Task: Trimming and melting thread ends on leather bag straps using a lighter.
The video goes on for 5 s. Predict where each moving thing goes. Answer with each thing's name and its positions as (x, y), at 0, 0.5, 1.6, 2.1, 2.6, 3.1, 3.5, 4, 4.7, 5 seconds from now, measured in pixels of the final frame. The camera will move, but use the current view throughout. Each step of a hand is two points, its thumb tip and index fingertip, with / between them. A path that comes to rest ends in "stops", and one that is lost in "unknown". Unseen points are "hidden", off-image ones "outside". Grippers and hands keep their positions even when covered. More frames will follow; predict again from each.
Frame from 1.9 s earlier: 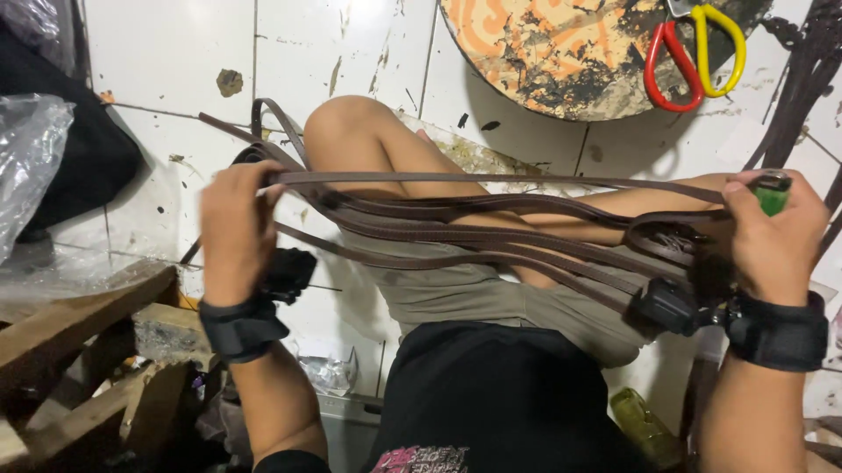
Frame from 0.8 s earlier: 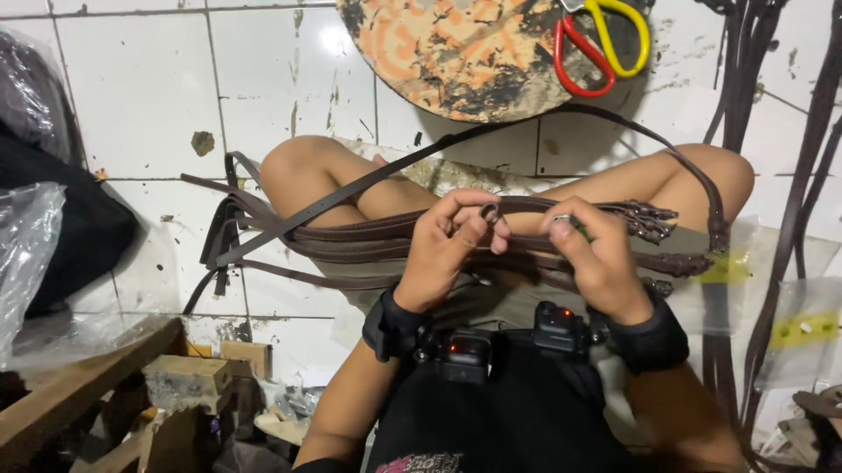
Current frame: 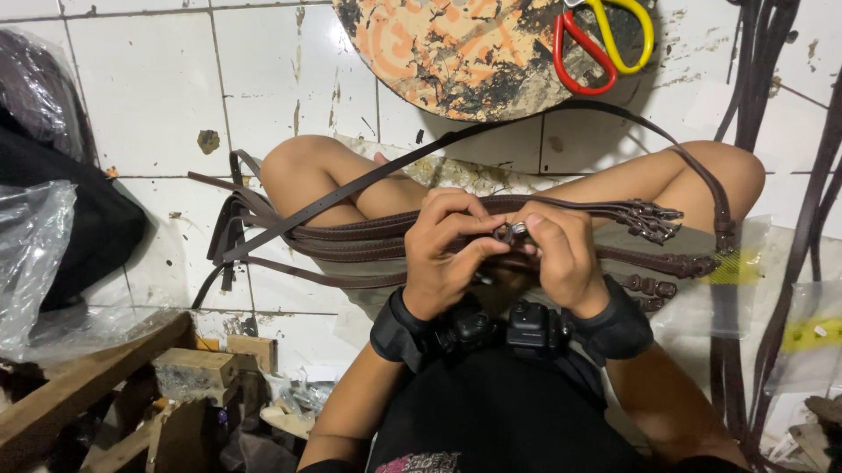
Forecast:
green lighter: (521, 230) (516, 235) (517, 231) (506, 241) (501, 236) (538, 233) (514, 226) (574, 199) (617, 203) (753, 223)
small leather keeper loop: (503, 233) (505, 238) (500, 245) (490, 238) (487, 242) (482, 231) (493, 232) (486, 204) (493, 76) (491, 91)
left hand: (506, 244)/(493, 221) (503, 253)/(496, 224) (498, 259)/(490, 234) (493, 254)/(476, 229) (489, 257)/(477, 235) (485, 247)/(476, 220) (497, 241)/(492, 221) (489, 212)/(486, 191) (498, 88)/(500, 64) (488, 119)/(483, 89)
right hand: (540, 214)/(513, 232) (526, 222)/(507, 238) (527, 221)/(512, 242) (525, 222)/(496, 225) (518, 218)/(491, 226) (515, 228)/(524, 237) (533, 211)/(522, 229) (546, 200)/(546, 185) (593, 197)/(593, 189) (717, 206)/(734, 195)

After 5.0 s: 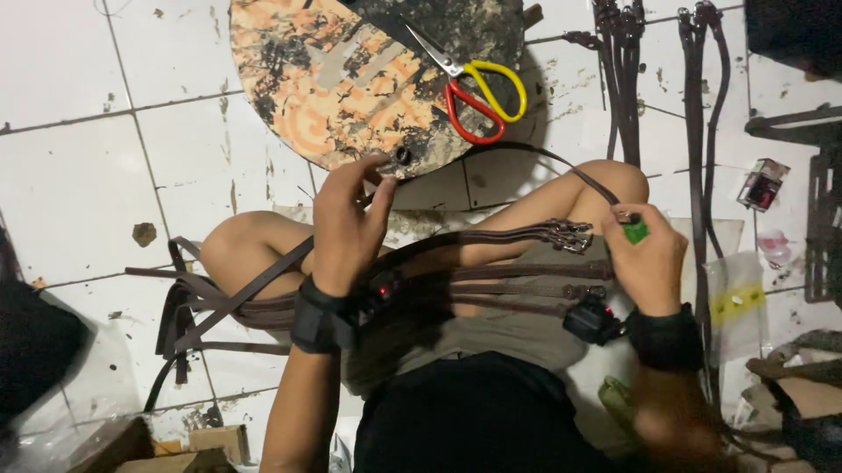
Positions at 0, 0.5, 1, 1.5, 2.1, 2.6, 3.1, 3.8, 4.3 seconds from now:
green lighter: (634, 229) (640, 232) (642, 242) (572, 275) (439, 241) (458, 262) (464, 268) (470, 256) (447, 267)
brown leather strap with clasp: (480, 148) (407, 173) (418, 174) (370, 189) (302, 207) (307, 217) (318, 210) stops
left hand: (394, 181)/(384, 158) (461, 234)/(466, 229) (518, 243)/(524, 242) (519, 226)/(534, 242) (390, 222)/(400, 219) (433, 266)/(443, 250) (436, 267)/(435, 251) (440, 278)/(439, 258) (434, 274)/(431, 254)
right hand: (605, 219)/(615, 208) (616, 228)/(633, 219) (622, 242)/(645, 232) (558, 280)/(550, 272) (461, 243)/(459, 224) (461, 271)/(457, 273) (450, 268)/(450, 252) (459, 255)/(460, 253) (463, 244)/(455, 268)

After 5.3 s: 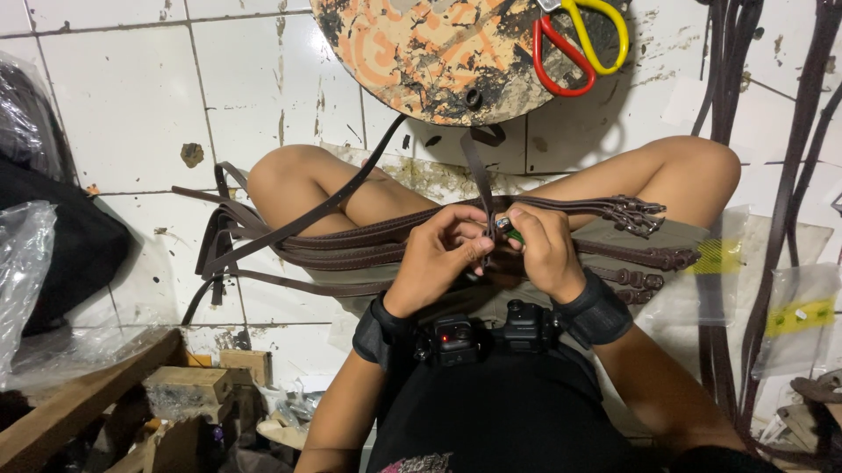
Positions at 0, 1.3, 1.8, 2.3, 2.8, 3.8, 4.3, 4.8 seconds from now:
green lighter: (509, 233) (513, 221) (526, 205) (504, 44) stops
brown leather strap with clasp: (382, 147) (381, 147) (372, 150) (366, 144) (365, 151) (449, 211) (507, 202) (577, 219)
left hand: (488, 240)/(488, 220) (477, 240)/(479, 224) (451, 227)/(464, 204) (422, 219)/(438, 219) (486, 233)/(488, 230) (389, 188)/(393, 184) (460, 196)/(467, 193) (356, 176)/(390, 181)
right hand: (519, 209)/(506, 231) (493, 225)/(485, 213) (526, 186)/(505, 188) (529, 119)/(549, 61) (492, 230)/(486, 207) (736, 275)/(730, 257) (548, 236)/(543, 200) (627, 232)/(627, 212)

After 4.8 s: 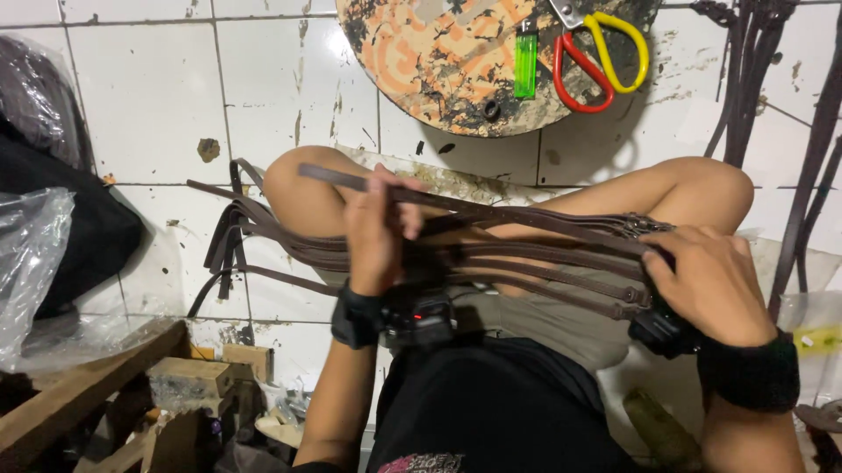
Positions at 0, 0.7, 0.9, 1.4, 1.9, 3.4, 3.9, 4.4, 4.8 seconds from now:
brown leather strap with clasp: (592, 236) (687, 267) (714, 277) (691, 272) (650, 264) (663, 271) stops
small leather keeper loop: (491, 110) (507, 103) (512, 100) (491, 145) (467, 197) (474, 213) (470, 199) (477, 213) hidden
left hand: (376, 182)/(408, 188) (511, 122)/(502, 101) (517, 116)/(517, 87) (533, 209)/(538, 168) (474, 213)/(470, 185) (464, 212)/(478, 198) (465, 208)/(470, 183) (479, 219)/(480, 180) (487, 222)/(499, 205)
right hand: (642, 253)/(643, 233) (627, 214)/(611, 221) (612, 220)/(596, 223) (580, 217)/(565, 221) (523, 190)/(514, 186) (515, 221)/(513, 213) (513, 217)/(513, 210) (505, 222)/(507, 217) (501, 231)/(498, 207)

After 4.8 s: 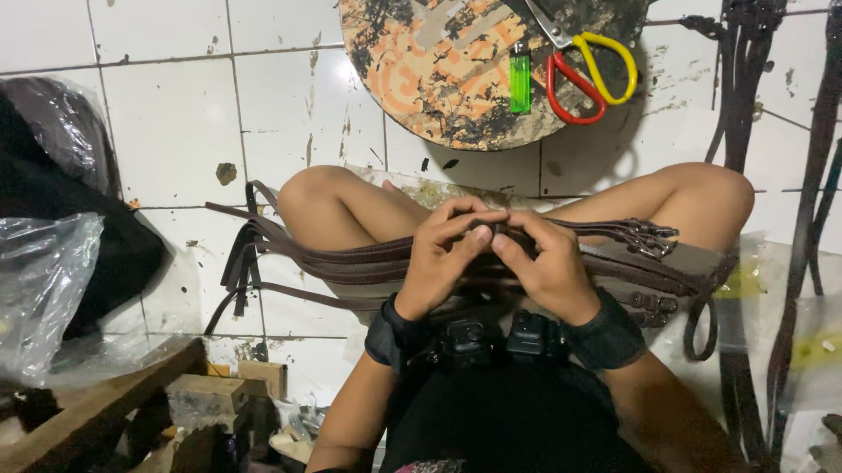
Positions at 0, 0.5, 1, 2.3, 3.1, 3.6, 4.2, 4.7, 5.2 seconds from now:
brown leather strap with clasp: (658, 271) (502, 236) (545, 243) (619, 181) (570, 194) (564, 190) (575, 250) (595, 168) hidden
small leather keeper loop: hidden hidden hidden hidden (625, 272) (644, 273) hidden hidden hidden
left hand: (483, 232)/(495, 216) (315, 189)/(295, 162) (460, 193)/(457, 193) (650, 287)/(647, 263) (624, 292)/(630, 261) (633, 282)/(646, 261) (573, 242)/(549, 243) (263, 87)/(234, 87) outside
right hand: (497, 240)/(494, 217) (519, 248)/(523, 235) (590, 283)/(600, 275) (641, 291)/(658, 275) (661, 291)/(676, 282) (660, 285)/(668, 275) (754, 287)/(753, 272) outside outside

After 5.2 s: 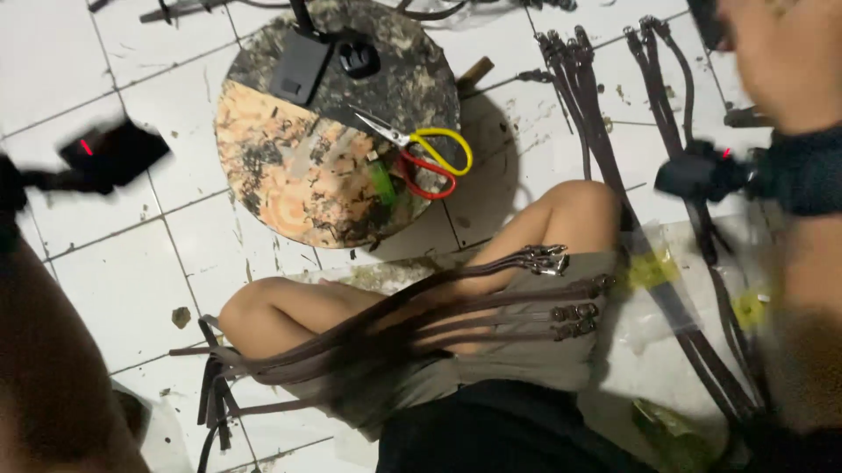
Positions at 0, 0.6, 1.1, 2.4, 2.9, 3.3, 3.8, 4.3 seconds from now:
green lighter: (382, 180) (382, 180) (382, 180) (382, 180) (381, 186) (416, 292) (447, 281) (441, 299)
brown leather strap with clasp: hidden (418, 282) (371, 308) (267, 358) (253, 373) (259, 370) (280, 367) (280, 369)
left hand: (119, 56)/(122, 54) (415, 293)/(417, 283) (411, 304)/(416, 297) (337, 312)/(346, 288) (350, 314)/(324, 283) (371, 313)/(347, 281) (394, 306)/(386, 276) (391, 301)/(378, 272)
right hand: (734, 24)/(725, 23) (546, 282)/(536, 263) (538, 291)/(532, 279) (375, 264)/(364, 239) (380, 208)/(373, 190) (393, 313)/(385, 287) (417, 299)/(418, 277) (429, 281)/(426, 300)

